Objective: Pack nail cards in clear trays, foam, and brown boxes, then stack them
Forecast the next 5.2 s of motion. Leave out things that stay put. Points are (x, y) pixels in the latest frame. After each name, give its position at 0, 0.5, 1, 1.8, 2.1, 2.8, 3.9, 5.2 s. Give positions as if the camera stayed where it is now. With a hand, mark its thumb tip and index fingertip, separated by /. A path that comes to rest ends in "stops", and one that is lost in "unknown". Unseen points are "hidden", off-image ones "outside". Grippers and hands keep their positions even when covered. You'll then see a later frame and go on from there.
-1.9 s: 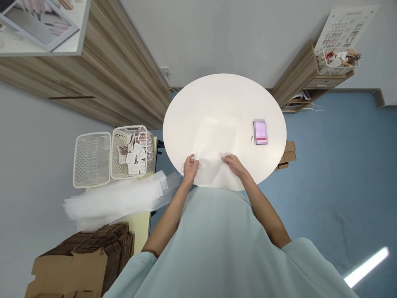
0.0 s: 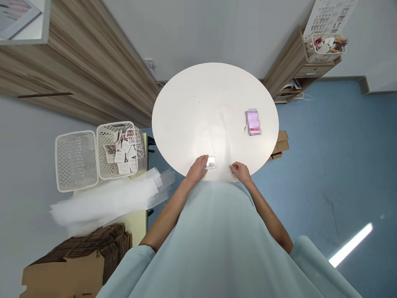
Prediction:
white foam sheet: (214, 144) (207, 144) (206, 146) (204, 145) (205, 146) (204, 148) (202, 141) (203, 146)
left hand: (205, 170)/(210, 156) (205, 164)/(204, 157) (202, 162)/(202, 164) (200, 163)/(201, 164) (202, 164)/(203, 157) (207, 174)/(212, 162) (200, 157)/(195, 152) (204, 161)/(202, 159)
right hand: (230, 166)/(231, 169) (210, 172)/(213, 175) (205, 173)/(209, 175) (211, 163)/(214, 165) (211, 163)/(214, 165) (218, 161)/(217, 160) (212, 154)/(213, 153) (211, 159)/(211, 156)

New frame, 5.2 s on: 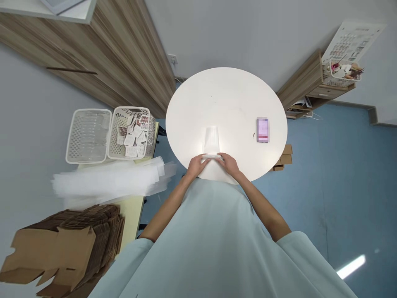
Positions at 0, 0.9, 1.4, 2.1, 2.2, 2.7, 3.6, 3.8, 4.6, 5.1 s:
white foam sheet: (212, 144) (212, 140) (211, 155) (210, 150) (211, 150) (207, 150) (190, 158) stops
left hand: (209, 158)/(208, 156) (208, 152)/(213, 144) (212, 172)/(213, 159) (207, 154)/(203, 159) (207, 153)/(204, 158) (203, 158)/(197, 155) (181, 169)/(180, 163) (161, 176)/(164, 172) (91, 257)/(92, 251) (80, 257)/(93, 249)
right hand: (217, 158)/(217, 155) (215, 152)/(213, 143) (214, 170)/(212, 160) (217, 152)/(218, 148) (217, 151)/(218, 145) (214, 154)/(211, 150) (196, 166)/(193, 162) (186, 172)/(182, 172) (77, 248)/(78, 249) (96, 247)/(101, 242)

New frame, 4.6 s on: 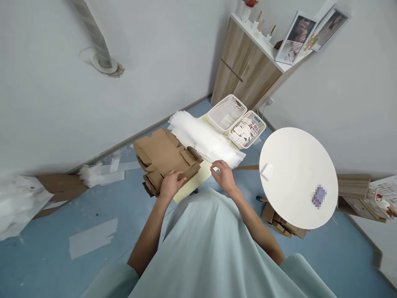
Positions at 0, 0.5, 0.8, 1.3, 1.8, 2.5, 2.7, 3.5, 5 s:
brown cardboard mailer box: (163, 155) (162, 155) (163, 156) (208, 136) (296, 164) (287, 181) stops
left hand: (185, 178)/(184, 175) (183, 172)/(184, 174) (179, 172)/(184, 170) (208, 162)/(227, 152) (297, 178)/(318, 183) (281, 196)/(284, 196) (278, 193)/(282, 186) (274, 190)/(278, 185) (279, 180)/(283, 180)
right hand: (213, 169)/(209, 169) (195, 175)/(195, 174) (196, 176)/(195, 177) (243, 152)/(238, 147) (322, 182)/(312, 179) (302, 199)/(301, 196) (294, 191)/(293, 186) (297, 197)/(300, 193) (286, 195)/(297, 185)

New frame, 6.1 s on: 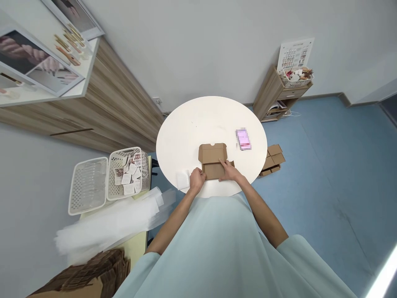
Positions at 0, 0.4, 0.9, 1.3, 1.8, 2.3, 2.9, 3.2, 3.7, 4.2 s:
white foam sheet: (182, 180) (182, 180) (182, 180) (182, 180) (182, 180) (183, 179) (194, 172) (213, 168) stops
left hand: (202, 174)/(202, 172) (202, 174)/(203, 173) (202, 174)/(203, 172) (202, 174)/(203, 172) (202, 175)/(203, 173) (187, 180)/(179, 178) (191, 176)/(187, 173) (207, 168)/(209, 162) (209, 171)/(209, 171) (210, 174)/(212, 172)
right hand: (219, 181)/(218, 158) (226, 174)/(227, 160) (230, 173)/(230, 166) (231, 169)/(232, 166) (227, 171)/(226, 173) (226, 172)/(229, 174) (222, 170)/(223, 165) (218, 169)/(219, 158) (220, 172)/(219, 170) (220, 174)/(219, 172)

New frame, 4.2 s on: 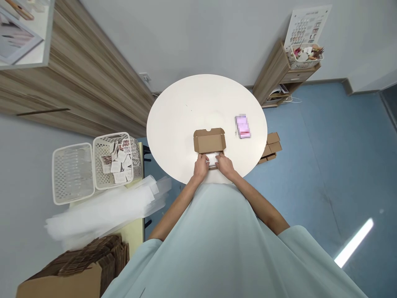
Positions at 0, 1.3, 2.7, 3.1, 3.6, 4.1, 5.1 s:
brown cardboard mailer box: (210, 148) (212, 153) (213, 159) (213, 160) (214, 160) (215, 165) (215, 162)
left hand: (207, 163)/(209, 161) (201, 154)/(196, 142) (201, 169)/(203, 165) (202, 169)/(203, 167) (203, 171)/(202, 164) (201, 166)/(202, 166) (205, 166)/(202, 161)
right hand: (217, 163)/(216, 161) (223, 151)/(225, 138) (226, 167)/(225, 163) (227, 166)/(226, 164) (227, 166)/(225, 161) (228, 161)/(228, 164) (227, 162)/(226, 155)

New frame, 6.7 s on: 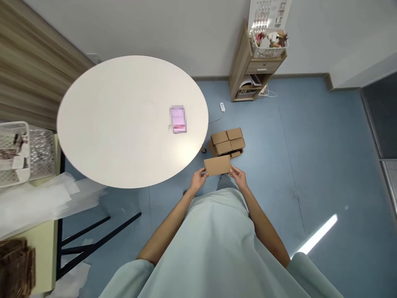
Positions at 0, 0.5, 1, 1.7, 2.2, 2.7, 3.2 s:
brown cardboard mailer box: (218, 166) (244, 147) (239, 143) stops
left hand: (208, 174)/(208, 169) (238, 152)/(238, 150) (238, 148)/(236, 148) unknown
right hand: (230, 170)/(230, 165) (256, 146)/(254, 147) (247, 142)/(247, 144) (245, 143)/(246, 144) (216, 152)/(217, 148) (115, 198)/(121, 189) (8, 202)/(18, 199)

